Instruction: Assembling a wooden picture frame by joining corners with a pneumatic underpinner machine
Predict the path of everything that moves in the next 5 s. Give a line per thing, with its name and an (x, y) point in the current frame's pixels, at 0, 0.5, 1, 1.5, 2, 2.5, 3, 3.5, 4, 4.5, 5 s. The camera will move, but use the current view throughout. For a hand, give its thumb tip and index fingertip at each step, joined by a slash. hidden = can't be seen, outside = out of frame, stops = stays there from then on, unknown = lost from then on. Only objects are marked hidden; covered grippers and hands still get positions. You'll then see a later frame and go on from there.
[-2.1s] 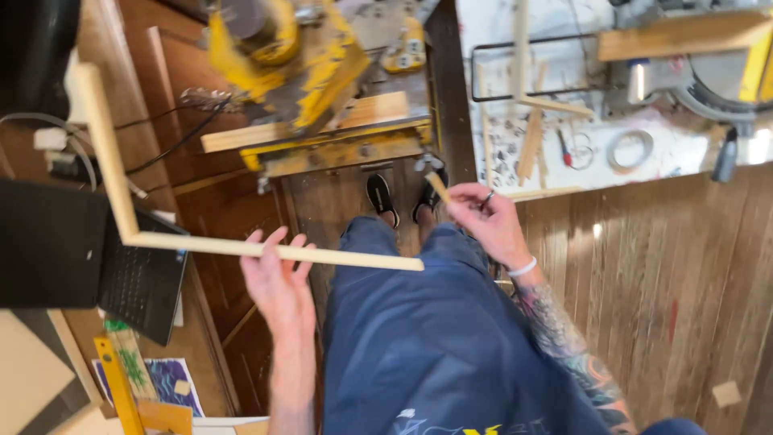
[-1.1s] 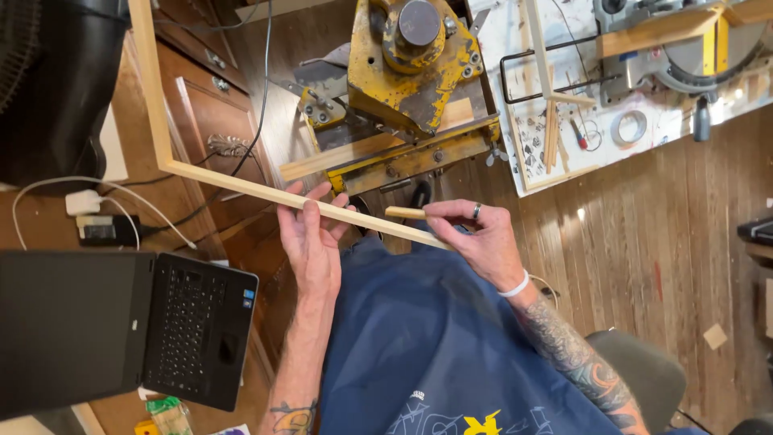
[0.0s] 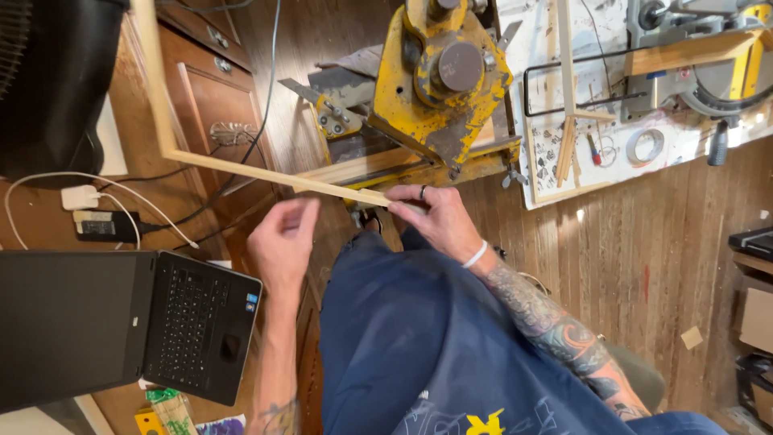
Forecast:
L-shaped light wooden frame section: (230, 168) (214, 187) (215, 188) (229, 187) (224, 188) (230, 185) (238, 186) (224, 190) (218, 198) (226, 185) (224, 181)
left hand: (308, 206)/(301, 205) (341, 197)/(354, 188) (333, 170)/(340, 161) (337, 165)/(347, 159) (338, 163)/(349, 156) (344, 163)/(349, 154) (339, 159)/(346, 155) stops
right hand: (388, 210)/(386, 200) (375, 197)/(368, 187) (350, 200)/(343, 162) (343, 201)/(346, 154) (521, 128)/(525, 122) (521, 125)/(508, 128) unknown

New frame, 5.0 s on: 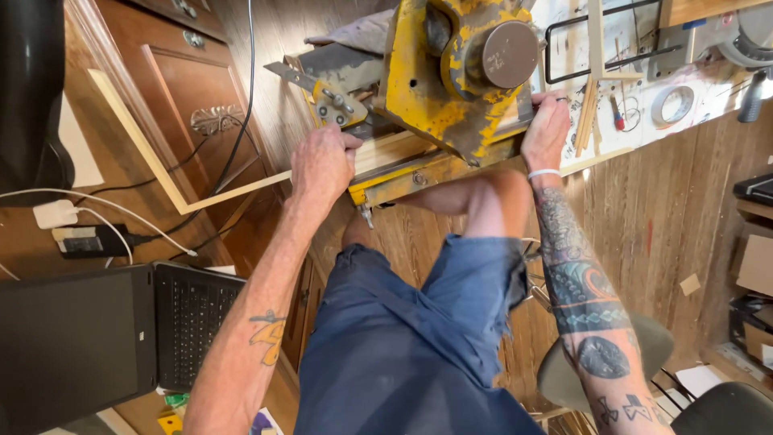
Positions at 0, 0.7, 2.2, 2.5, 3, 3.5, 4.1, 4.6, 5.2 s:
L-shaped light wooden frame section: (225, 196) (229, 199) (228, 213) (226, 202) (231, 203) (242, 200) (240, 195) (239, 201) (247, 199)
left hand: (351, 156)/(362, 153) (358, 155)/(365, 155) (359, 162)/(368, 158) (356, 159)/(368, 155) (356, 158)/(366, 154) (364, 158)/(374, 151) (364, 158)/(373, 156) (368, 156)/(376, 164) (370, 160)/(376, 160)
right hand: (549, 103)/(530, 106) (548, 91)/(539, 111) (548, 94)/(537, 109) (548, 89)/(537, 105) stops

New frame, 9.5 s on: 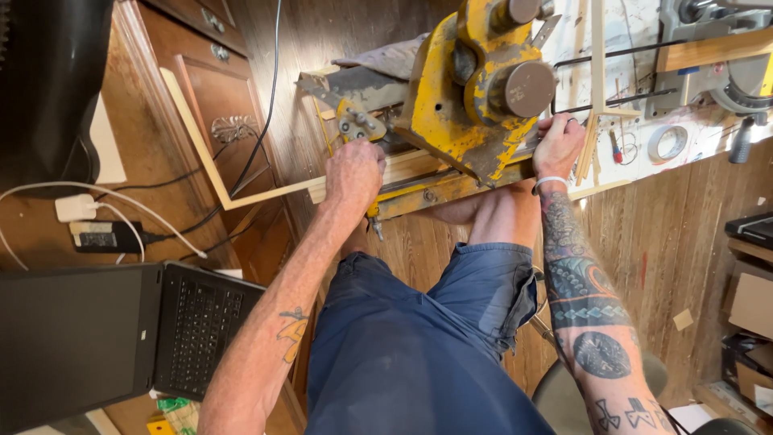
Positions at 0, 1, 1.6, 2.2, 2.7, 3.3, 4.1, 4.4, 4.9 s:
L-shaped light wooden frame section: (263, 196) (269, 194) (273, 176) (268, 190) (267, 195) (270, 191) (270, 195) (267, 193) (271, 180)
left hand: (380, 165)/(384, 162) (381, 169)/(382, 166) (383, 153)/(378, 158) (384, 165)/(385, 167) (382, 167)/(386, 165) (383, 160)/(388, 158) (383, 162)/(388, 159) (383, 162)/(387, 164) (382, 143)/(378, 154)

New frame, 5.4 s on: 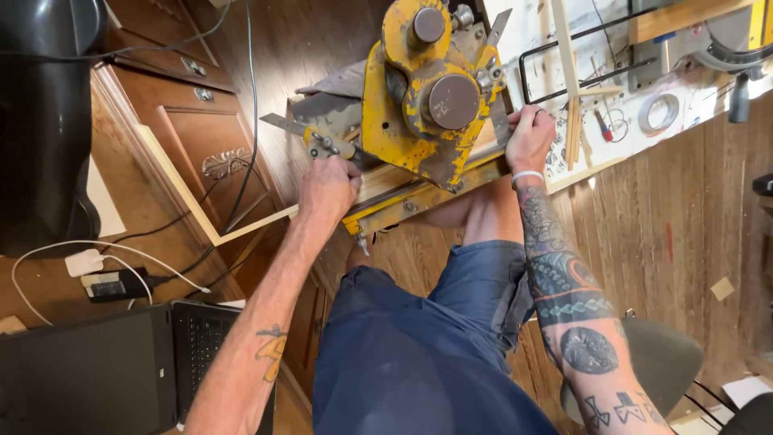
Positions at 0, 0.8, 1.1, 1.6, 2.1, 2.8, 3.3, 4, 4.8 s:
left hand: (357, 183)/(361, 181) (361, 182)/(366, 178) (360, 183)/(361, 180) (360, 182)/(362, 181) (359, 179)/(364, 181) (356, 166)/(351, 177) (358, 185)/(361, 181) stops

